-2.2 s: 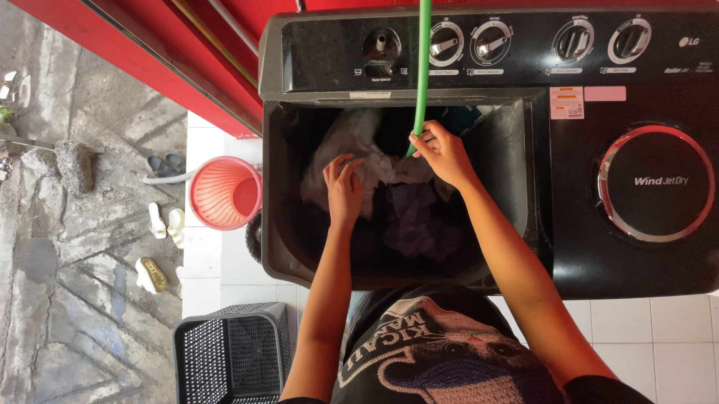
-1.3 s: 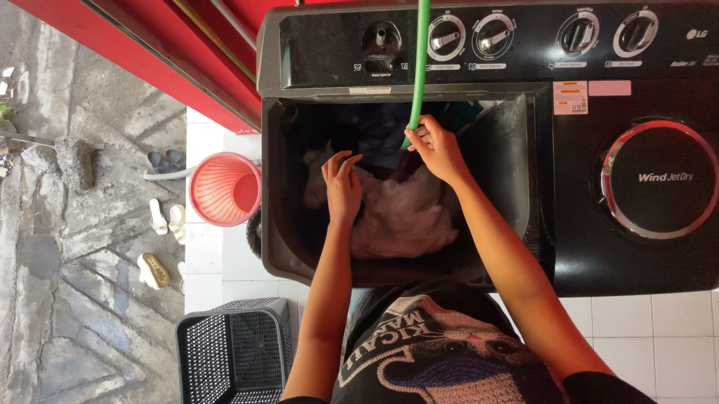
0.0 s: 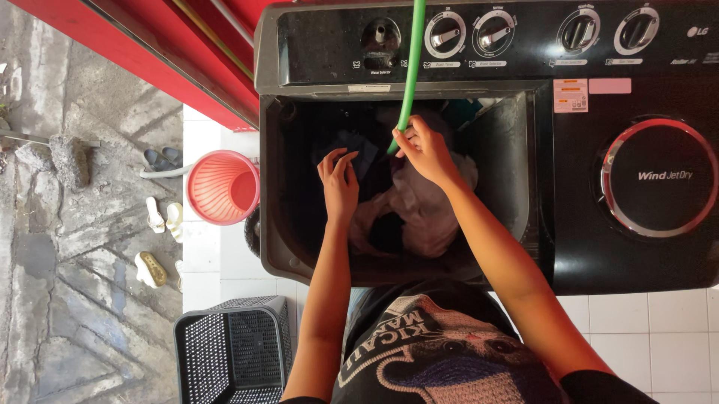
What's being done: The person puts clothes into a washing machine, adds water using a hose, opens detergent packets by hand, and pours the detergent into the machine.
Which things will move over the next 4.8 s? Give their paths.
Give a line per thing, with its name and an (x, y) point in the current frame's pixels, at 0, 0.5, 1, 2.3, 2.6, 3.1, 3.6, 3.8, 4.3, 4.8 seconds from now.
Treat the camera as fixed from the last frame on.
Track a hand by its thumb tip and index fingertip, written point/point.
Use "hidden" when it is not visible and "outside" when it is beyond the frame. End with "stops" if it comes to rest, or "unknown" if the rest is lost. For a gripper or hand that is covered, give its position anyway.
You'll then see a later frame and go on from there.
green water hose: (412, 73) (439, 65) (401, 81) (408, 84) (410, 78) (416, 75) (409, 68) (417, 54) stops
white garment: (425, 210) (425, 210) (425, 210) (425, 210) (425, 210) (425, 210) (425, 210) (354, 148) (317, 152) (228, 170)
left hand: (350, 166)/(356, 155) (351, 166)/(357, 155) (351, 164)/(357, 152) (381, 171)/(390, 158) (389, 174)/(405, 158) (387, 170)/(408, 150) (355, 188)/(357, 161) (344, 196)/(340, 167) (356, 208)/(331, 167) (322, 177)/(307, 142)
right hand: (394, 133)/(399, 129) (434, 127)/(438, 121) (385, 143)/(385, 137) (408, 156)/(394, 144) (405, 154)/(399, 148) (406, 166)/(407, 150) (400, 148)/(399, 135) (374, 186)/(379, 155) (374, 165)/(365, 154) (351, 162)/(348, 126)

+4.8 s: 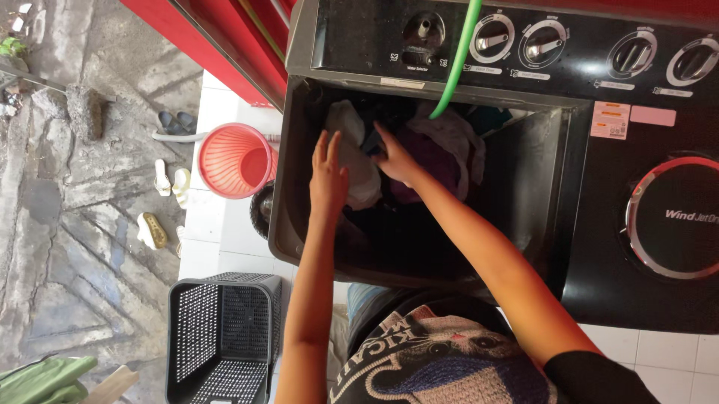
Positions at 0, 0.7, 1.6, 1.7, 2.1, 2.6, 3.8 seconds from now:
white garment: (355, 163) (442, 123) stops
left hand: (345, 170)/(335, 133) (400, 189)/(402, 158) (413, 189)/(416, 165) (414, 189)/(416, 163) (411, 214)/(408, 193) (387, 348)/(357, 340) outside
right hand: (373, 158)/(375, 121) (450, 176)/(448, 157) (474, 185)/(473, 173) (477, 187)/(478, 174) (458, 208)/(465, 182) (384, 321)/(377, 295) outside

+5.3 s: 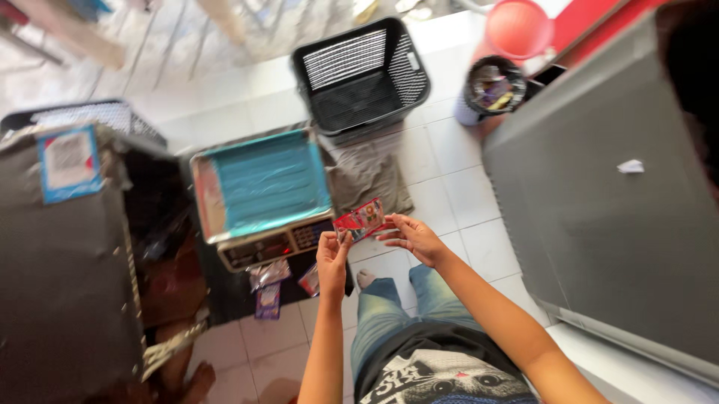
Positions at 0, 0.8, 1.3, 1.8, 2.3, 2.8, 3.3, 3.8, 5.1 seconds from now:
pink and silver detergent sachet: (361, 219) (604, 140) (681, 76) outside outside outside outside outside (701, 28)
left hand: (349, 235)/(342, 238) (568, 152)/(575, 119) (688, 61)/(687, 57) outside outside outside outside outside (682, 33)/(690, 33)
right hand: (396, 221)/(384, 223) (622, 141)/(618, 139) (695, 77)/(688, 80) outside/(717, 26) outside/(713, 16) outside outside outside (707, 32)/(713, 28)

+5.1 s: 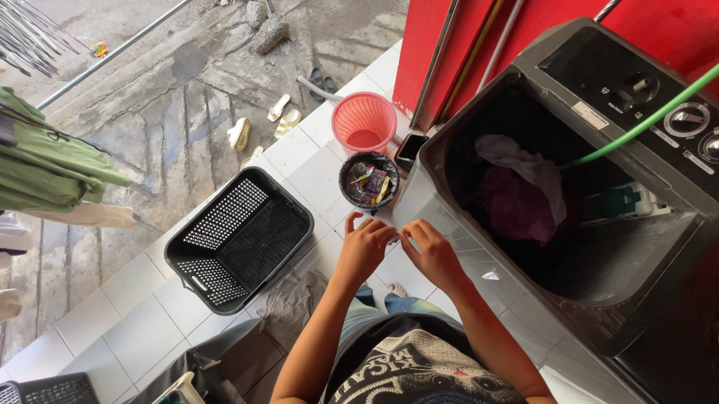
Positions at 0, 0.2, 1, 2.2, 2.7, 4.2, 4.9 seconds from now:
pink and silver detergent sachet: (395, 237) (396, 241) (400, 224) (393, 213) (396, 212) (413, 229) (430, 242)
left hand: (390, 237)/(395, 235) (387, 243)/(394, 243) (393, 225)/(396, 219) (362, 197)/(361, 189) (361, 198)/(361, 188) (410, 224)/(407, 201) (427, 228)/(430, 213)
right hand: (402, 239)/(404, 233) (399, 243)/(404, 240) (404, 228)/(411, 223) (428, 234)/(425, 214) (434, 228)/(429, 216) (420, 228)/(422, 208) (450, 230)/(449, 222)

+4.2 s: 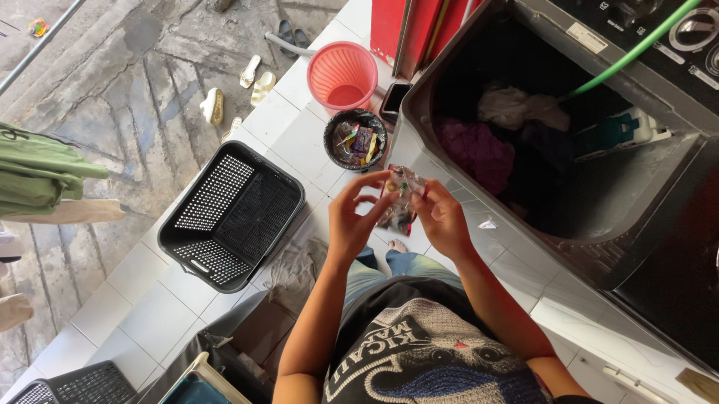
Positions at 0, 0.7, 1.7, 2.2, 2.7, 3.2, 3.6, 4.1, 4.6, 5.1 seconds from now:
pink and silver detergent sachet: (401, 201) (420, 211) (469, 223) (490, 222) (509, 229) (507, 219) (495, 221) (481, 224) (467, 226) (440, 216)
left hand: (397, 197)/(389, 173) (415, 197)/(416, 181) (457, 219)/(476, 214) (477, 219)/(499, 212) (507, 225)/(512, 222) (499, 223)/(504, 219) (497, 238)/(489, 235) (478, 237)/(487, 237) (453, 232)/(467, 225) (432, 217)/(436, 211)
right hand: (409, 197)/(407, 176) (440, 194)/(437, 186) (478, 228)/(486, 221) (489, 212)/(485, 227) (516, 232)/(516, 236) (502, 234)/(510, 228) (495, 246)/(502, 238) (481, 247)/(493, 242) (464, 239)/(472, 235) (448, 221)/(452, 215)

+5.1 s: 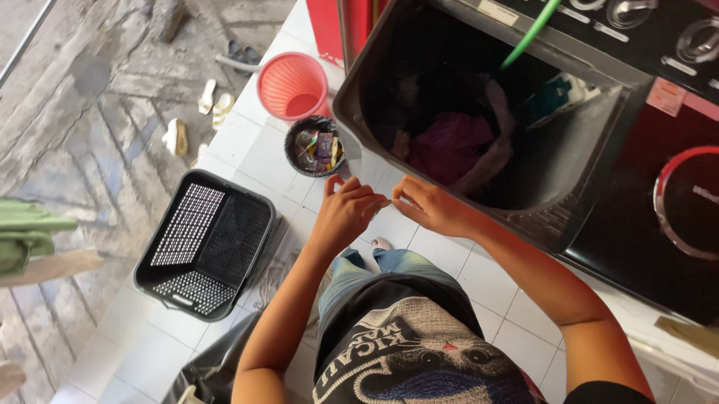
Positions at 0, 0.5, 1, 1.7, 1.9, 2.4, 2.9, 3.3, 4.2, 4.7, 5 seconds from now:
pink and silver detergent sachet: (388, 203) (381, 202) (366, 193) (299, 157) (288, 146) (279, 115) (283, 103) (283, 97) (280, 99) (275, 96) (277, 103)
left hand: (382, 206)/(384, 199) (380, 206)/(381, 206) (363, 202)/(365, 193) (295, 164)/(294, 159) (285, 156)/(287, 146) (277, 120)/(277, 114) (277, 107)/(276, 97) (280, 107)/(275, 94) (278, 111)/(273, 97) (268, 109)/(266, 104) (274, 117)/(272, 112)
right hand: (396, 207)/(399, 201) (393, 209)/(393, 204) (369, 195)/(378, 191) (307, 159)/(308, 152) (294, 146)/(295, 140) (282, 113)/(279, 93) (289, 105)/(292, 97) (285, 96)/(287, 89) (278, 97)/(288, 89) (281, 91)/(285, 90) (278, 97)/(282, 93)

